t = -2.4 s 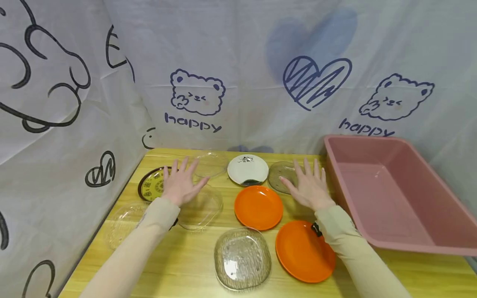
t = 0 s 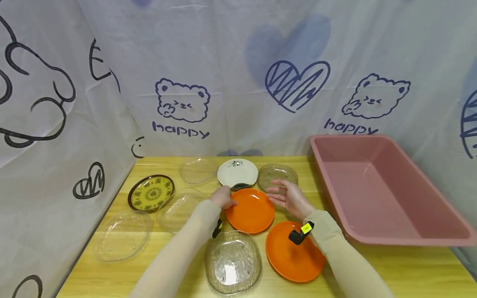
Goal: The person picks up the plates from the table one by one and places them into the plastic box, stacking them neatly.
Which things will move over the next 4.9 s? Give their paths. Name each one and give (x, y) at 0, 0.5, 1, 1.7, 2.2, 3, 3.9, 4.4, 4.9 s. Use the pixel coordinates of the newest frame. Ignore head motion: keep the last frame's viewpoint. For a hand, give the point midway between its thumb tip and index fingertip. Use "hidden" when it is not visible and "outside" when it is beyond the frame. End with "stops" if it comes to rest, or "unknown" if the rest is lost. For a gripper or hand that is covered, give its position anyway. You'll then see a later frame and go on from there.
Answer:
orange plate: (250, 211) (252, 209) (252, 204) (256, 183) (262, 179) (267, 178) (302, 155) (340, 158) (360, 165)
left hand: (233, 199) (236, 193) (238, 185) (236, 173) (241, 171) (248, 172) (266, 162) (299, 171) (327, 195)
right hand: (271, 179) (276, 176) (281, 174) (288, 175) (280, 174) (279, 178) (312, 156) (347, 157) (368, 164)

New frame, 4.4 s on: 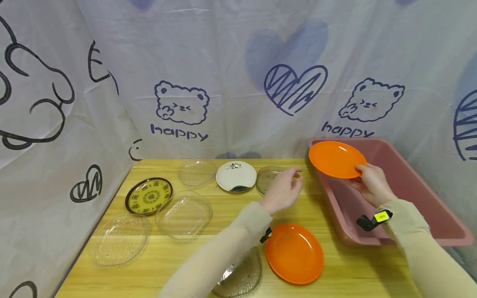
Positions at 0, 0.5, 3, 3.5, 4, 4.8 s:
orange plate: (338, 160) (357, 167) hidden hidden (350, 193) (350, 193)
pink plastic box: (380, 191) (380, 191) (370, 191) stops
left hand: (298, 172) (325, 197) (331, 223) (331, 224) (331, 222) (284, 205)
right hand: (345, 159) (365, 166) unknown

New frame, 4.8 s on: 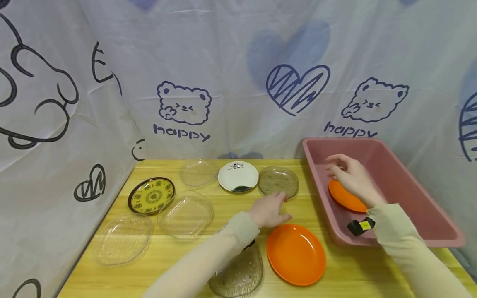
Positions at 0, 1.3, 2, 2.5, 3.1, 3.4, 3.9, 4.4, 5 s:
orange plate: (297, 255) (277, 231) (262, 219) (262, 219) (257, 215) (255, 213) (250, 200) (252, 185) (257, 177)
left hand: (286, 205) (257, 209) (243, 204) (245, 204) (239, 199) (239, 195) (232, 189) (233, 182) (238, 177)
right hand: (322, 162) (290, 180) (277, 187) (275, 191) (274, 191) (272, 190) (274, 189) (275, 181) (273, 175)

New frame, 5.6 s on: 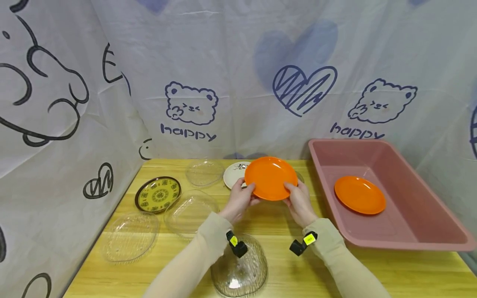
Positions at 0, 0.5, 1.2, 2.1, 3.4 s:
orange plate: (271, 179) (271, 181) (281, 174) (331, 158) (363, 170)
left hand: (252, 180) (254, 182) (255, 171) (294, 171) (326, 204)
right hand: (280, 176) (281, 179) (291, 172) (339, 159) (367, 171)

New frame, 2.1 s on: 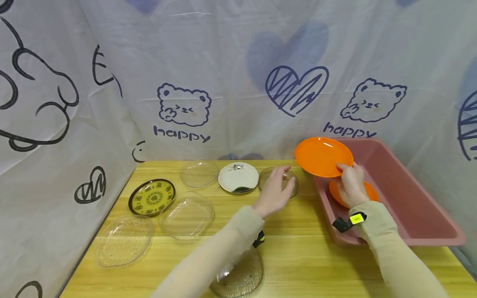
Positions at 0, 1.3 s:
orange plate: (324, 157) (356, 169)
left hand: (288, 171) (320, 203)
right hand: (332, 158) (359, 169)

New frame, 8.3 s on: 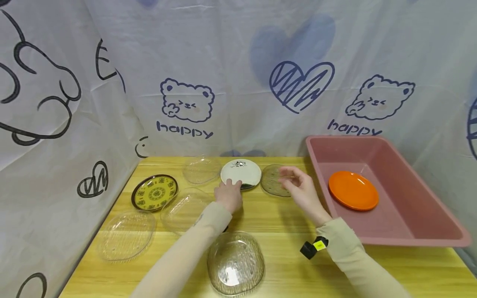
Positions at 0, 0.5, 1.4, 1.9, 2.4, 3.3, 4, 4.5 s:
white plate with dark pattern: (241, 174) (241, 174) (243, 186) (247, 201) (247, 204) (252, 202) (252, 199) (251, 190)
left hand: (239, 186) (239, 189) (229, 198) (230, 200) (230, 197) (238, 188) (237, 182) (234, 175)
right hand: (277, 174) (272, 182) (271, 186) (271, 187) (271, 188) (273, 188) (274, 187) (276, 183)

